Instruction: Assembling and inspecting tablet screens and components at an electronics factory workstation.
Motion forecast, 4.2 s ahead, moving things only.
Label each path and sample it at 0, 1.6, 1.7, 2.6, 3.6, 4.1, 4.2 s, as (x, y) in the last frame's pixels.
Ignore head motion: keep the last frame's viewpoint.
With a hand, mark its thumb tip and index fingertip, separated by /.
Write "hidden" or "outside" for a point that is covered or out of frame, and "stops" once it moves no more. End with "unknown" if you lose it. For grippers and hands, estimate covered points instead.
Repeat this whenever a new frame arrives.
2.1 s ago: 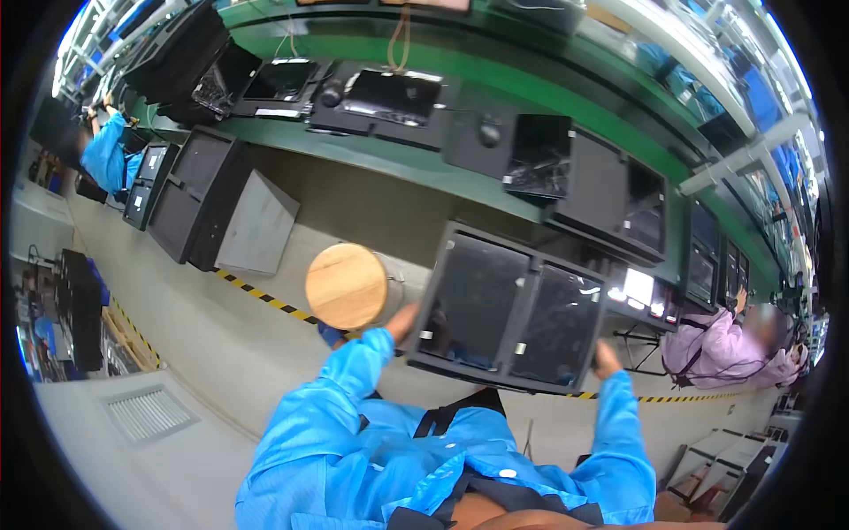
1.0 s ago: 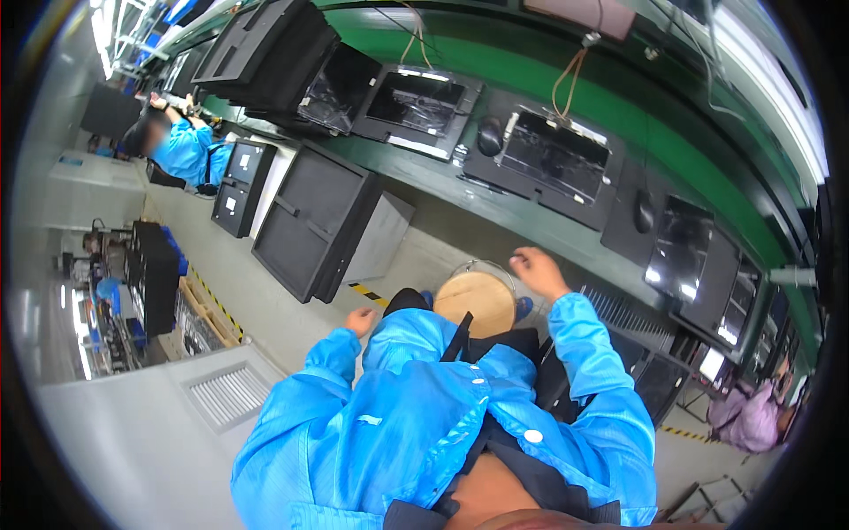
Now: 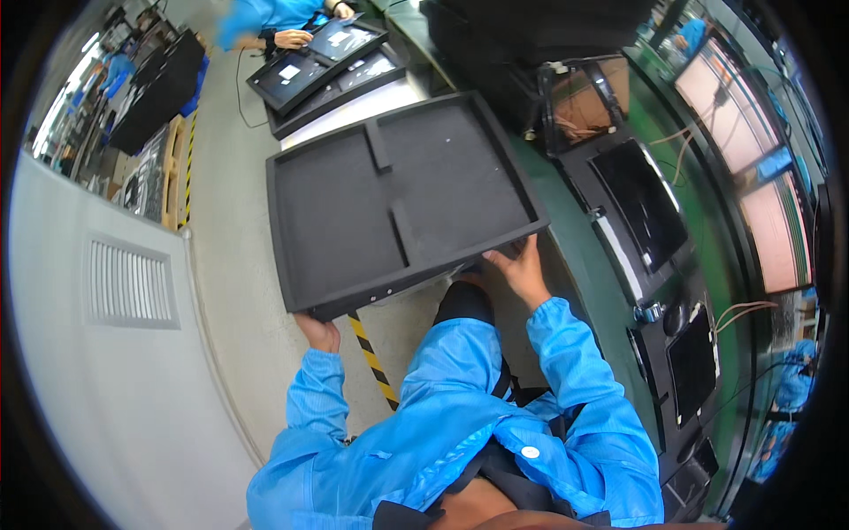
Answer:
black two-compartment foam tray: (395, 199) (384, 201) (384, 200) (381, 185) (372, 174) (330, 147) (340, 137)
left hand: (289, 303)/(296, 286) (293, 318)/(284, 293) (292, 315)/(285, 293) (285, 263)/(287, 262) (279, 266)/(291, 265) (263, 271)/(273, 255) (268, 271)/(278, 255)
right hand: (487, 258)/(518, 219) (493, 243)/(528, 196) (492, 242)/(526, 198) (477, 219)/(520, 195) (476, 200)/(499, 183) (427, 200)/(454, 162) (416, 211)/(428, 172)

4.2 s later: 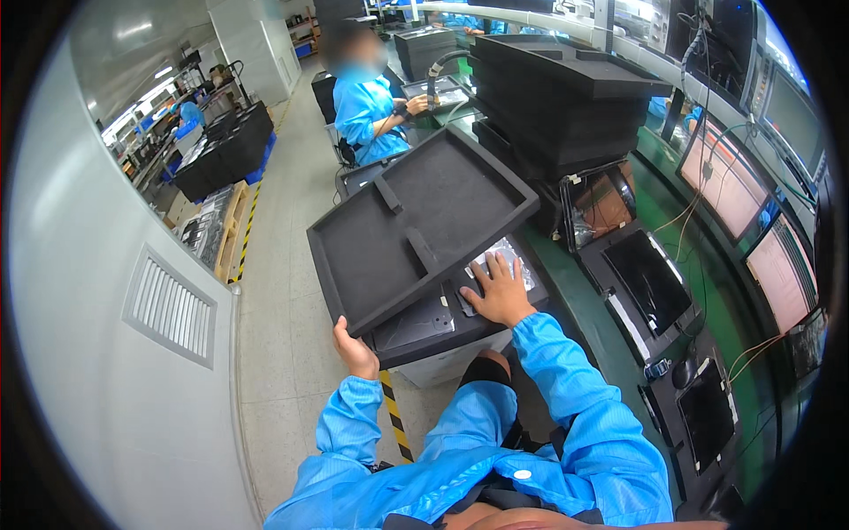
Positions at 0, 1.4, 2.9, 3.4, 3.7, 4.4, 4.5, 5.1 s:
black two-compartment foam tray: (417, 228) (440, 279) stops
film-wrapped tablet: (707, 413) (707, 413) (705, 416) (675, 261) (517, 268) (469, 255) (478, 263) (478, 263)
black cable with white plug: hidden hidden (718, 456) (714, 464) (711, 469) (704, 481) stops
black cable with plug: hidden hidden hidden hidden hidden (705, 333) (705, 333) (674, 326)
left hand: (337, 324)/(346, 314) (343, 370)/(327, 362) (678, 451)/(708, 423) (672, 266)/(672, 266) (480, 249)/(487, 245) (432, 243)/(423, 233) (427, 245)/(414, 220) (604, 317)/(621, 291)
right hand: (466, 294)/(477, 265) (551, 321)/(568, 295) (711, 462)/(718, 456) (731, 449)/(746, 433) (692, 415)/(701, 401) (674, 417)/(681, 408) (678, 394)/(684, 384) (663, 337)/(669, 333)

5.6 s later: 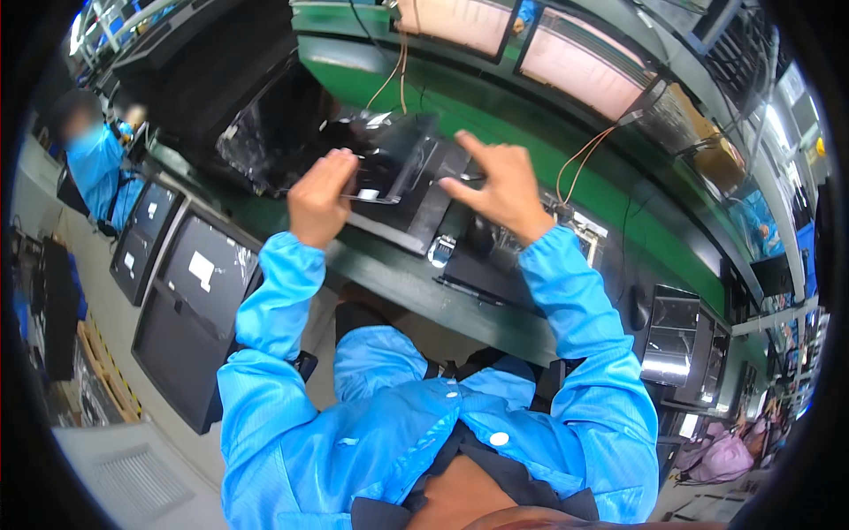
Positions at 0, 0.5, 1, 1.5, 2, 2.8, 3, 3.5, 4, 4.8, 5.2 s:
film-wrapped tablet: (371, 156) (158, 335) (171, 355) (184, 347) stops
film-wrapped tablet: (670, 337) (670, 337) (670, 337) (670, 337) (670, 337) (670, 337) (670, 337) (670, 337) (673, 335) (497, 258) (495, 243)
black cable with white plug: (610, 312) (610, 312) (610, 312) (610, 312) (610, 312) (610, 312) (610, 312) (610, 312) (610, 312) (611, 302) (585, 299)
left hand: (344, 181)/(354, 159) (132, 348)/(141, 340) (149, 360)/(142, 360) (176, 316)/(164, 308) (422, 264)/(425, 257) (398, 252)/(398, 254) (398, 258)/(399, 258) (391, 249)/(392, 249) (464, 300)/(465, 302) (477, 286)/(491, 278) (469, 279)/(480, 269)
right hand: (451, 188)/(464, 149) (484, 227)/(492, 201) (469, 233)/(480, 206) (468, 232)/(479, 204) (494, 234)/(517, 200) (629, 315)/(642, 298) (629, 316)/(642, 300) (650, 309)/(670, 297) (692, 338)/(694, 346) (603, 317)/(607, 306) (585, 313)/(585, 299)

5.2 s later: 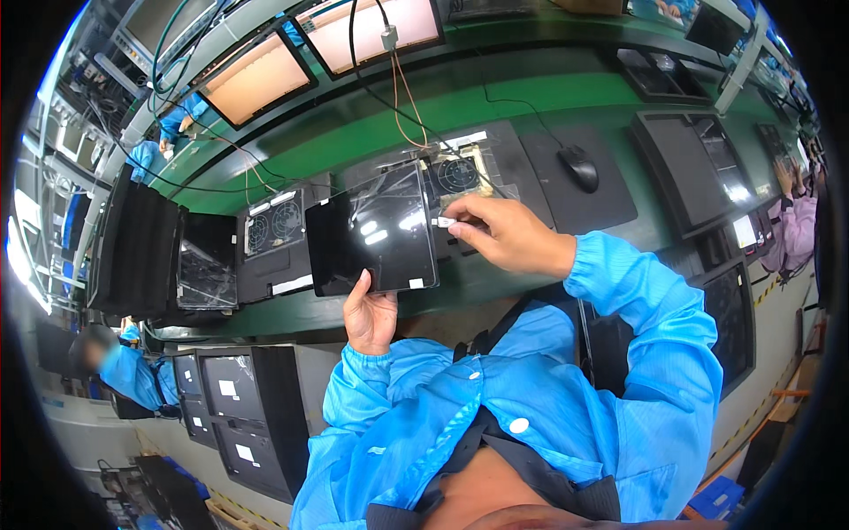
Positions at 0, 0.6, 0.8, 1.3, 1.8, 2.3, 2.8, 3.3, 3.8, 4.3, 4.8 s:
film-wrapped tablet: (371, 233) (395, 226) (413, 197) (462, 186) (451, 191) stops
black foam tray with tablets: (661, 74) (661, 74) (661, 74) (661, 74) (661, 74) (661, 74) (629, 65) (653, 69) (711, 95) (718, 132) (674, 152)
film-wrapped tablet: hidden hidden hidden hidden hidden hidden (605, 69) (631, 71) (693, 113) (688, 147) (700, 159)
black cable with white plug: (446, 223) (468, 211) (496, 165) (518, 171) stops
left hand: (363, 278)/(367, 264) (390, 265)/(396, 252) (426, 228)/(425, 212) (451, 247)/(411, 204) (429, 248)/(398, 196) (425, 246)/(398, 204) (447, 289)/(446, 284) (450, 298)/(449, 295) (434, 283)/(433, 286) (434, 277)/(434, 282) (457, 281)/(453, 283)
right hand: (457, 235)/(452, 220) (475, 221)/(474, 208) (505, 182)/(507, 186) (522, 182)/(512, 186) (513, 227)/(512, 185) (517, 220)/(509, 199) (611, 86)/(617, 93) (630, 89)/(631, 94) (725, 153)/(721, 151) (716, 181)/(728, 189) (698, 148)/(703, 146)

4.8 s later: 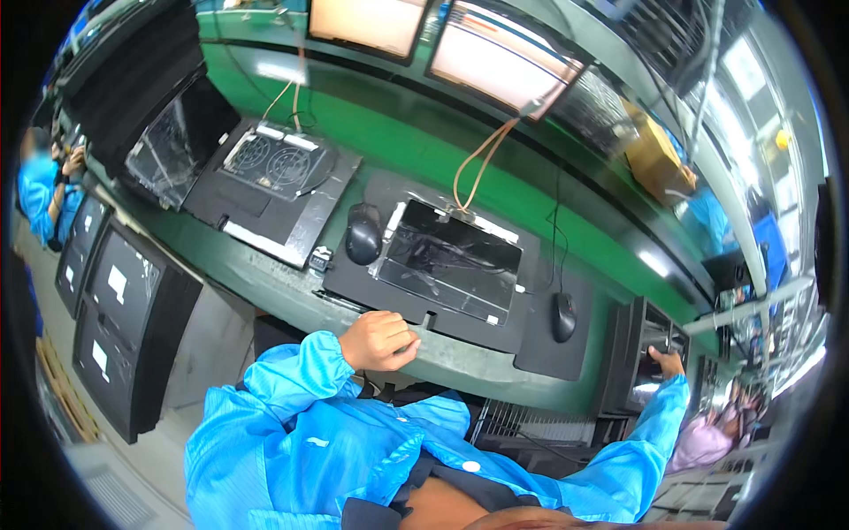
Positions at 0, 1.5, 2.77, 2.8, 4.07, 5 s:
film-wrapped tablet: (650, 360) (224, 230) (268, 174) (269, 174) (266, 192) (266, 192)
black cable with plug: (302, 192) (283, 235) hidden hidden (329, 199) (329, 199)
left hand: (415, 345)/(411, 344) (217, 262)/(225, 244) (265, 197)/(282, 214) (264, 204)/(278, 224) (171, 125)/(179, 116) unknown
right hand: (654, 352)/(658, 351) (295, 252)/(297, 237) (304, 239)/(328, 199) (304, 240)/(327, 200) (258, 370)/(240, 356) (228, 360)/(222, 359)

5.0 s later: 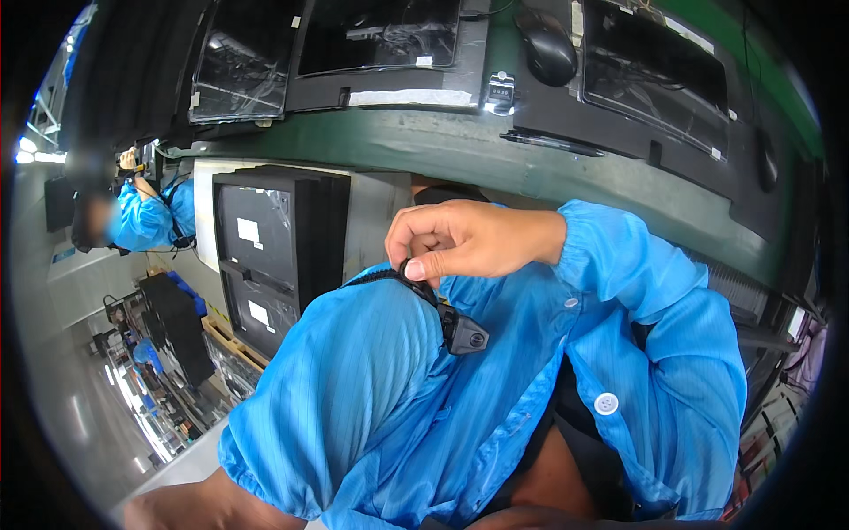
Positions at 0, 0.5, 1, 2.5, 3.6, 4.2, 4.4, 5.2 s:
right hand: (409, 276)/(399, 275) (434, 287)/(422, 280) (434, 273)/(414, 269) (429, 289)/(408, 277) (412, 260)/(405, 273) (411, 266)/(420, 259) (418, 250)/(400, 211) (724, 122)/(723, 107)

